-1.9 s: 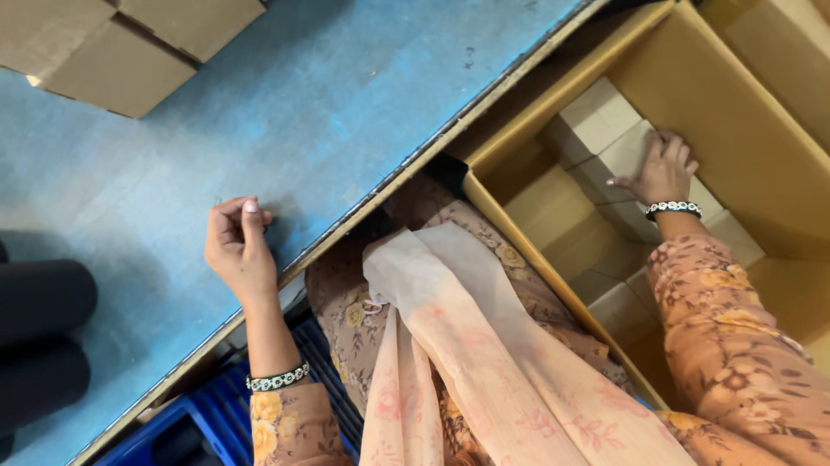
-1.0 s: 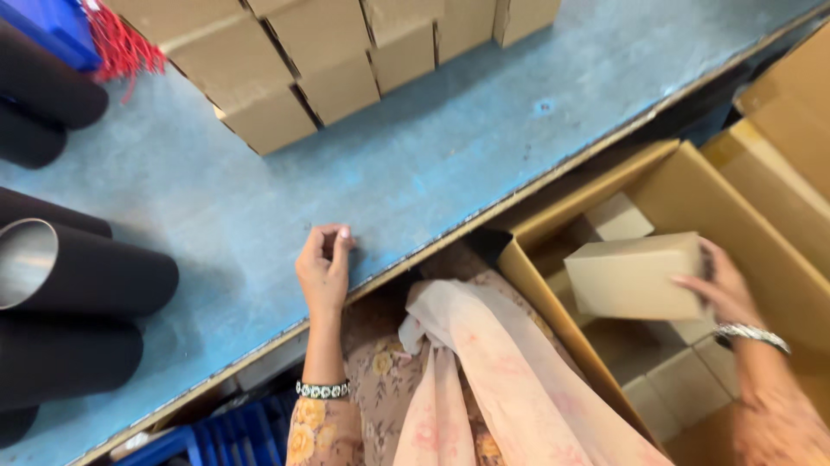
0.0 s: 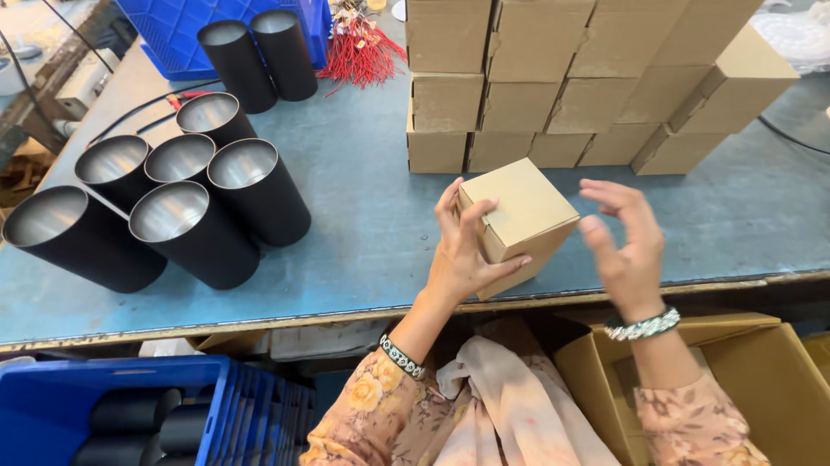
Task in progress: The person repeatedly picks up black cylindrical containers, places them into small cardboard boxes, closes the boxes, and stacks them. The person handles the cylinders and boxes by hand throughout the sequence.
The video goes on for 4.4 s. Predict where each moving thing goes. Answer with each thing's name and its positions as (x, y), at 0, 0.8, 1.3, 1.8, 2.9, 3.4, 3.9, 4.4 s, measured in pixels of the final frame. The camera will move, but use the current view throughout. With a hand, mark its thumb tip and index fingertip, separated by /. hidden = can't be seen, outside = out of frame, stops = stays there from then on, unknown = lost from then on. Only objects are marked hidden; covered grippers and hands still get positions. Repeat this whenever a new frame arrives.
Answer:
small cardboard box: (517, 224) (488, 230) (487, 233) (506, 235) (501, 242) (509, 246) (504, 252) (505, 252)
left hand: (527, 261)/(488, 199) (467, 247)/(452, 237) (471, 252)/(441, 224) (465, 254)/(445, 231) (462, 164)/(460, 149) (456, 173)/(460, 164) (501, 247)/(488, 251) (498, 207)/(489, 185)
right hand: (589, 220)/(593, 195) (479, 230)/(514, 177) (469, 225)/(512, 185) (604, 131)/(576, 149) (540, 261)/(563, 233) (553, 286)/(569, 262) (536, 248)/(528, 234) (565, 237)/(565, 237)

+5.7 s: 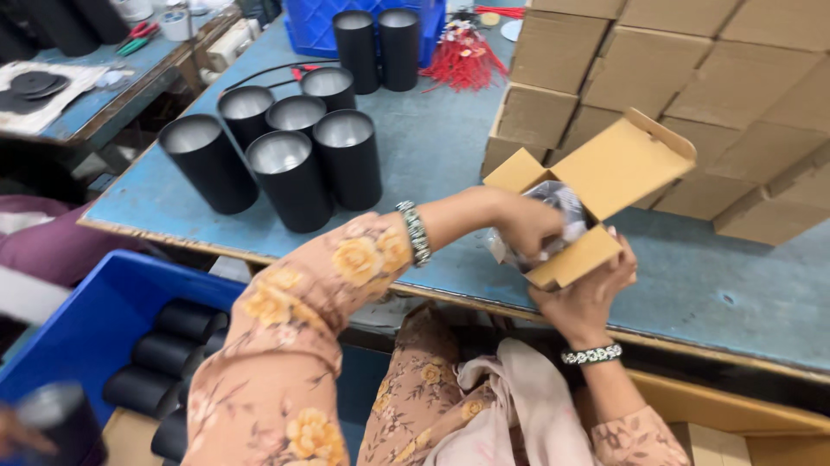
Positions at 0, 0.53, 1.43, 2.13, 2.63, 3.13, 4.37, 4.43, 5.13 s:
small cardboard box: (560, 239) (618, 249) (573, 252) (557, 241) (553, 232) (553, 232) (575, 246) (574, 245) (595, 241)
black metal cylinder: (552, 215) (593, 204) (585, 107) (340, 196) (214, 191) (237, 153) (248, 152) stops
clear plastic bag: (560, 214) (602, 206) (592, 182) (565, 199) (573, 212) stops
left hand: (534, 261)/(545, 256) (566, 250)/(574, 240) (560, 149)/(556, 117) (345, 216)/(338, 195) (230, 199)/(222, 186) (239, 151)/(243, 134) (528, 193)/(517, 164) (515, 184)/(503, 154) (604, 287)/(595, 239)
right hand: (532, 276)/(601, 235) (566, 282)/(645, 242) (588, 229)/(632, 168) (582, 256)/(573, 252) (598, 257)/(595, 251) (713, 270)/(713, 258) (563, 274)/(612, 228) (563, 274)/(612, 230) (748, 186)/(684, 180)

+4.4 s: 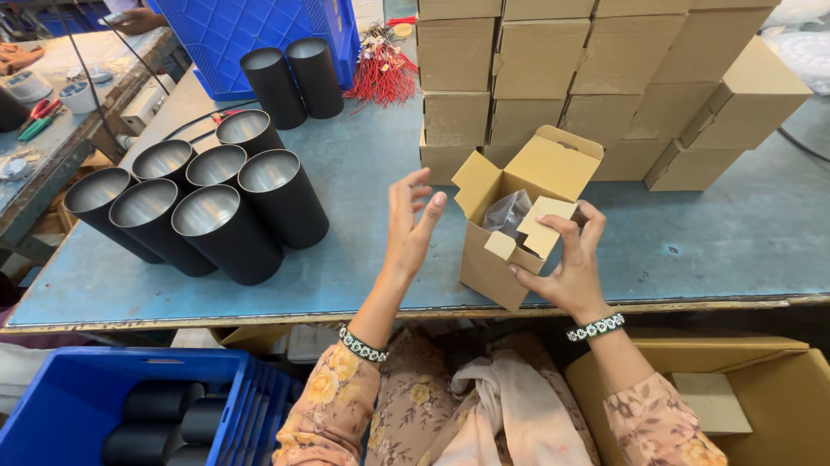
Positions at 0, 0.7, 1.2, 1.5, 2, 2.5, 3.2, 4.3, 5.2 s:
small cardboard box: (512, 239) (526, 234) (510, 232) (508, 230) (512, 227) (513, 228) (496, 236) (790, 41) hidden
small cardboard box: (708, 403) (708, 403) (708, 403) (708, 403) (708, 403) (708, 403) (708, 403) (708, 403) (700, 376)
left hand: (443, 194)/(426, 167) (546, 274)/(529, 231) (513, 275)/(507, 256) (506, 284)/(499, 257) (500, 241)/(492, 219) (503, 242)/(490, 224) (439, 243)/(433, 235) (440, 239)/(437, 237) (454, 242)/(451, 240)
right hand: (513, 268)/(545, 217) (653, 150)/(602, 155) (519, 237)/(504, 213) (520, 244)/(506, 223) (507, 264)/(505, 229) (503, 255)/(505, 230) (490, 255)/(468, 191) (798, 21)/outside (687, 410)/(733, 401)

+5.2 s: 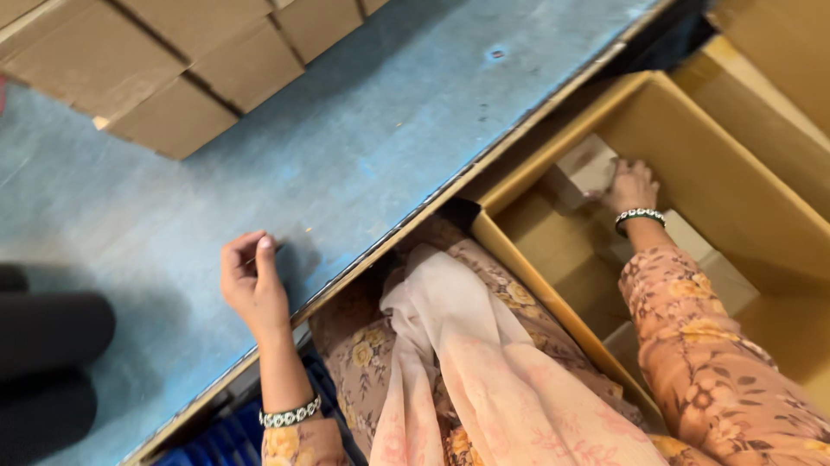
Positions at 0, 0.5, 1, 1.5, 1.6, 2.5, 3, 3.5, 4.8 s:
small cardboard box: (585, 171) (576, 166) (563, 221) (674, 201) (652, 189) (277, 240) (288, 218) (298, 254) (300, 274)
left hand: (264, 239)/(259, 236) (264, 226)/(258, 227) (264, 240)/(259, 239) (296, 257)/(255, 241) (372, 304)/(291, 258) (298, 285)/(228, 275) (333, 269)/(296, 274) (303, 317)/(293, 335) (255, 278)/(212, 230)
right hand: (586, 195)/(616, 160) (572, 195)/(613, 133) (545, 234)/(600, 196) (758, 212)/(736, 156) (751, 186)/(717, 130) (325, 179)/(309, 129) (279, 198)/(246, 99) (293, 251)/(253, 132) (359, 299)/(277, 256)

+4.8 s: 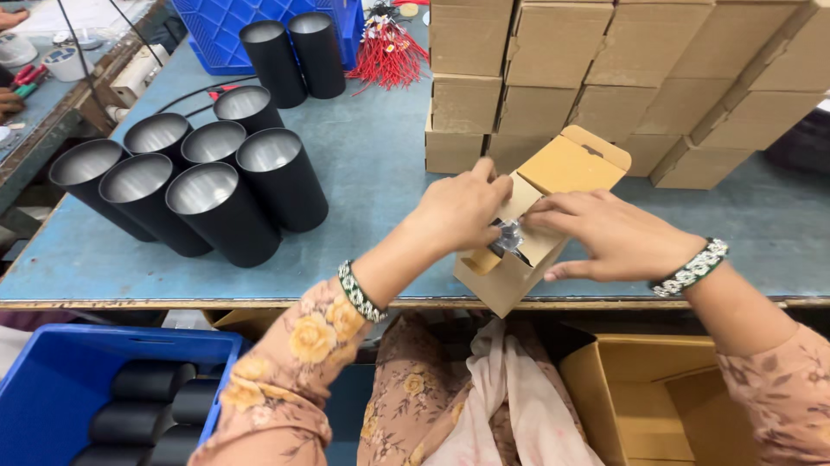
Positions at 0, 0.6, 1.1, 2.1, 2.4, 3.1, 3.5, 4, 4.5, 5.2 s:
small cardboard box: (516, 246) (525, 250) (520, 246) (526, 255) (524, 257) (515, 253) (504, 230) (509, 236) (507, 246) (523, 232)
black metal cylinder: hidden (528, 228) (528, 228) (528, 228) (533, 234) (519, 225) (488, 211) (438, 171) (395, 158) (134, 255)
clear plastic bag: (508, 237) (508, 237) (508, 237) (564, 228) (556, 233) (541, 227) (498, 213) (456, 207) (489, 207) (526, 206)
left hand: (494, 231)/(500, 194) (480, 184)/(478, 157) (470, 205)/(489, 197) (532, 203)/(511, 190) (531, 224)/(532, 224) (517, 240)/(520, 238) (502, 250)/(502, 240) (446, 198)/(433, 185) (409, 205)/(387, 190) (155, 254)/(141, 245)
right hand: (549, 275)/(529, 223) (558, 269)/(580, 240) (541, 303)/(557, 261) (588, 229)/(602, 220) (606, 243)/(620, 240) (505, 277)/(528, 238) (479, 274)/(505, 224) (486, 275)/(537, 196) (506, 226)/(523, 155) (518, 272)/(539, 244)

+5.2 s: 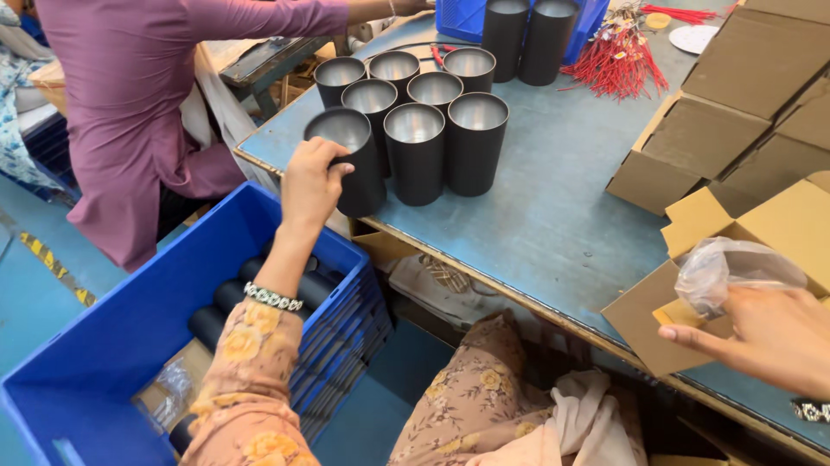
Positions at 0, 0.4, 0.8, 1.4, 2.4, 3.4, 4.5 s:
small cardboard box: (700, 298) (702, 310) (724, 317) (723, 314) (750, 306) (740, 307) (739, 306)
black metal cylinder: (348, 159) (381, 146) (404, 125) stops
clear plastic bag: (726, 272) (721, 279) (716, 276) (733, 300) (753, 284) hidden hidden
left hand: (349, 165)/(344, 152) (385, 145)/(384, 135) (456, 108)/(451, 68) (736, 377)/(689, 317) (748, 387)/(774, 309) (690, 310)/(693, 277) (704, 309)/(682, 278)
right hand: (671, 337)/(708, 319) (653, 337)/(709, 314) (657, 336)/(739, 356) outside (780, 303)/outside (734, 324)/(722, 294) (704, 314)/(721, 295)

